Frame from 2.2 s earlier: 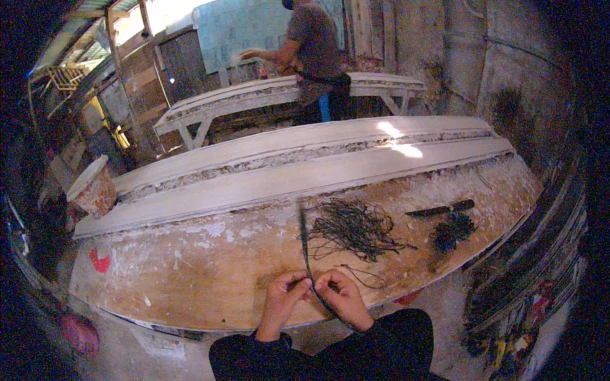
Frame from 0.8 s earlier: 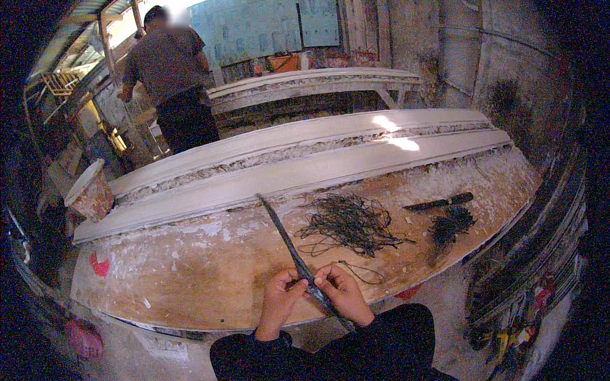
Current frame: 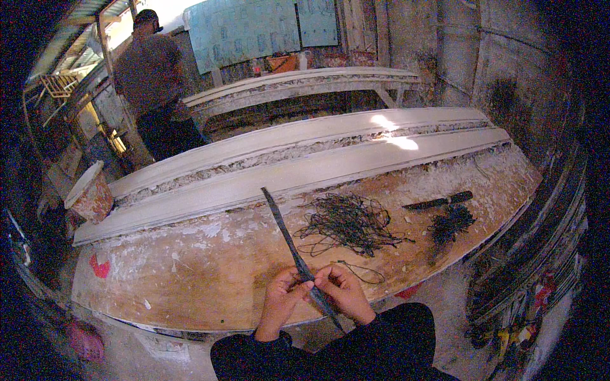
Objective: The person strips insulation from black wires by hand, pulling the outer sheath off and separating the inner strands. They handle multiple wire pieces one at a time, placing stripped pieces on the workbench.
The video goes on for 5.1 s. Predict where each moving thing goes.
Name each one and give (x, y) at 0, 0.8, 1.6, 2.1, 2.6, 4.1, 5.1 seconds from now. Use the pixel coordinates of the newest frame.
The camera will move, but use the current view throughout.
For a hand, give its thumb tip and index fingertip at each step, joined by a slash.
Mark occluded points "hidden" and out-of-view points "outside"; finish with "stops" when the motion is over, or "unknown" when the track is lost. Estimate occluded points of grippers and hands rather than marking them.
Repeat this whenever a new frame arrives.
wide black plastic strip: (302, 268) (295, 260) (306, 254) (292, 245) (299, 247) (287, 249) (301, 261)
left hand: (311, 283)/(309, 271) (301, 276)/(298, 264) (308, 282)/(305, 267) (296, 274)/(292, 264) (309, 282)/(305, 266) (303, 280)/(298, 269) (317, 289)/(312, 273)

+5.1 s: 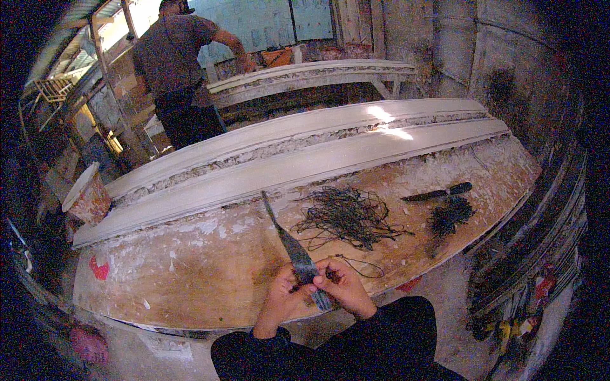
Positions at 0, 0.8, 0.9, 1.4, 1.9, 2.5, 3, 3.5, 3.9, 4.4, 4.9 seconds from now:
wide black plastic strip: (298, 256) (283, 267) (284, 274) (305, 275) (306, 277) (313, 281) (312, 287) (312, 283) (312, 284) (306, 288) (306, 294)
left hand: (315, 285)/(309, 268) (281, 267)/(279, 266) (277, 268)/(275, 266) (305, 282)/(302, 282) (308, 286)/(305, 290) (312, 293)/(304, 297) (308, 282)/(308, 285) (306, 278)/(305, 281) (306, 278)/(305, 282) (308, 278)/(308, 276) (283, 269)/(284, 268)
right hand: (316, 274)/(322, 278) (307, 310)/(318, 310) (310, 320)/(319, 317) (308, 290)/(316, 294) (312, 284)/(321, 289) (313, 286)/(322, 287) (312, 290)/(319, 291) (315, 282)/(325, 285) (319, 280)/(327, 283) (312, 294)/(321, 296) (316, 298)/(322, 300)

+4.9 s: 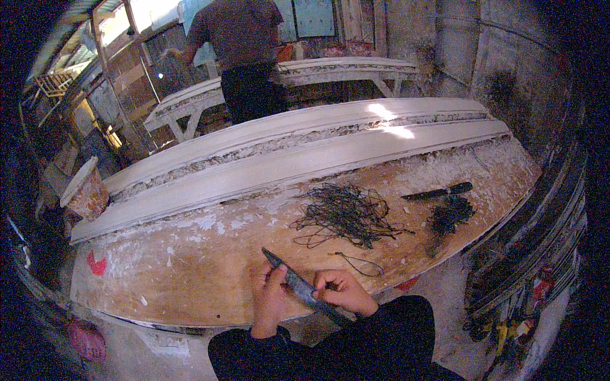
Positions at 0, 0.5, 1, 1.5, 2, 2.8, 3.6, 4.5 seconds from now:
wide black plastic strip: (305, 291) (314, 303) (323, 301) (323, 301) (313, 307) (315, 308) (315, 305) (302, 299)
left hand: (281, 266)/(283, 265) (309, 282)/(304, 288) (309, 282)/(308, 293) (309, 283)/(311, 291) (314, 290)/(311, 300) (314, 291)/(311, 302) (312, 286)/(311, 295) (302, 281)/(297, 286)
right hand: (315, 296)/(321, 298) (312, 286)/(321, 286) (318, 285)/(326, 286) (323, 284)/(329, 284) (314, 285)/(323, 282) (318, 291)/(323, 280) (322, 280)/(330, 275) (338, 282)/(339, 269)

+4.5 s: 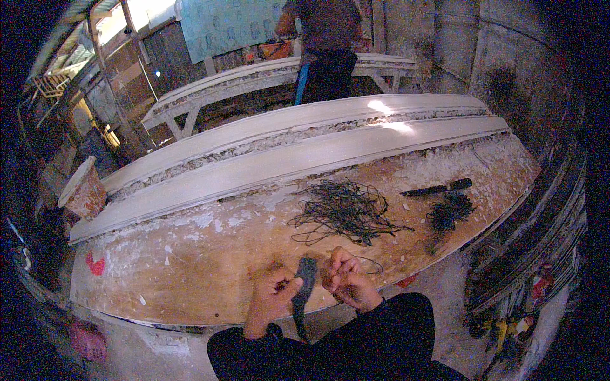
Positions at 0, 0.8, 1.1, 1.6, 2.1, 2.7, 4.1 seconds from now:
wide black plastic strip: (300, 297) (306, 281) (308, 277) (305, 277) (296, 268) (297, 267) (288, 266)
left hand: (300, 279)/(296, 284) (305, 273)/(301, 277) (311, 283)/(305, 283) (301, 275)/(296, 277) (298, 271)/(293, 272) (304, 280)/(297, 282) (303, 285)/(301, 281)
right hand: (337, 280)/(338, 267) (309, 292)/(321, 288) (312, 282)/(321, 280) (320, 274)/(323, 276) (308, 287)/(315, 287) (312, 280)/(317, 283) (308, 285)/(308, 279)

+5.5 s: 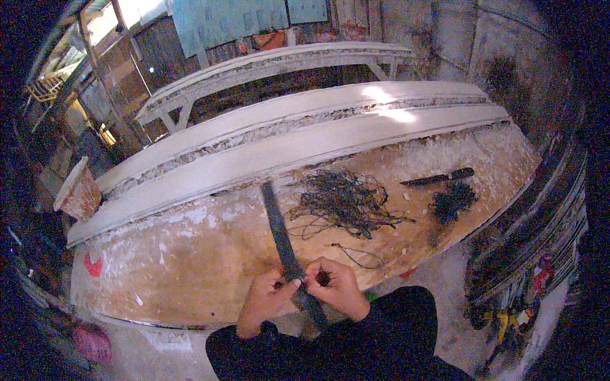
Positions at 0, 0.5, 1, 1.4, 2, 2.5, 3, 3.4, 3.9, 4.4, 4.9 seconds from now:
wide black plastic strip: (289, 259) (245, 269) (115, 302) (154, 287) (295, 266) (298, 262) (300, 259) (300, 263) (295, 276) (161, 284) (138, 296)
thin black plastic strand: hidden hidden hidden hidden hidden hidden hidden hidden hidden (297, 282) (296, 265)
left hand: (299, 284)/(299, 278) (238, 268)/(240, 254) (110, 305)/(113, 296) (138, 283)/(143, 276) (300, 279)/(300, 271) (300, 281)/(296, 278) (299, 282)/(297, 276) (302, 282)/(300, 276) (295, 288)/(296, 284) (162, 287)/(162, 275) (129, 294)/(130, 289)
right hand: (306, 281)/(309, 278) (307, 278)/(310, 275) (311, 272)/(313, 270) (313, 264)/(314, 244) (304, 277)/(303, 273) (307, 274)/(309, 274) (307, 278)/(309, 276) (307, 277)/(310, 274) (305, 282)/(307, 282) (308, 276)/(312, 276) (306, 268)/(308, 263)

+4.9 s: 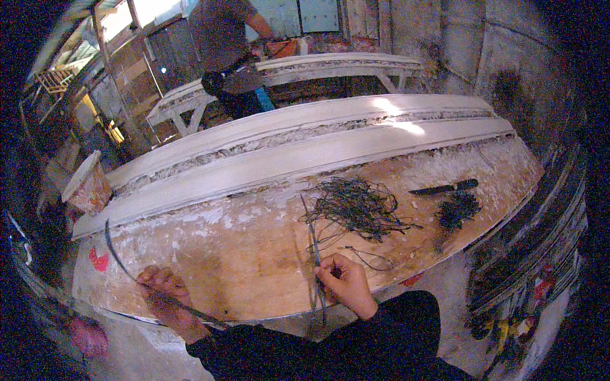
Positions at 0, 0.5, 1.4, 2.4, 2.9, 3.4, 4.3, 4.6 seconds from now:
wide black plastic strip: (152, 291) (284, 258) (318, 260) (177, 281) (152, 288) (272, 248) (285, 264) (275, 260)
thin black plastic strand: hidden hidden hidden (318, 277) (320, 268) (307, 262) stops
left hand: (143, 288)/(144, 283) (284, 270)/(284, 268) (315, 281)/(311, 277) (163, 296)/(171, 275) (145, 289)/(142, 278) (266, 271)/(263, 269) (256, 271)/(256, 267) (232, 268)/(231, 263)
right hand: (320, 269)/(321, 265) (318, 272)/(314, 264) (323, 281)/(324, 279) (323, 280)/(327, 278) (321, 268)/(326, 271) (319, 262)/(319, 245) (345, 252)/(341, 253) (345, 252)/(342, 253)

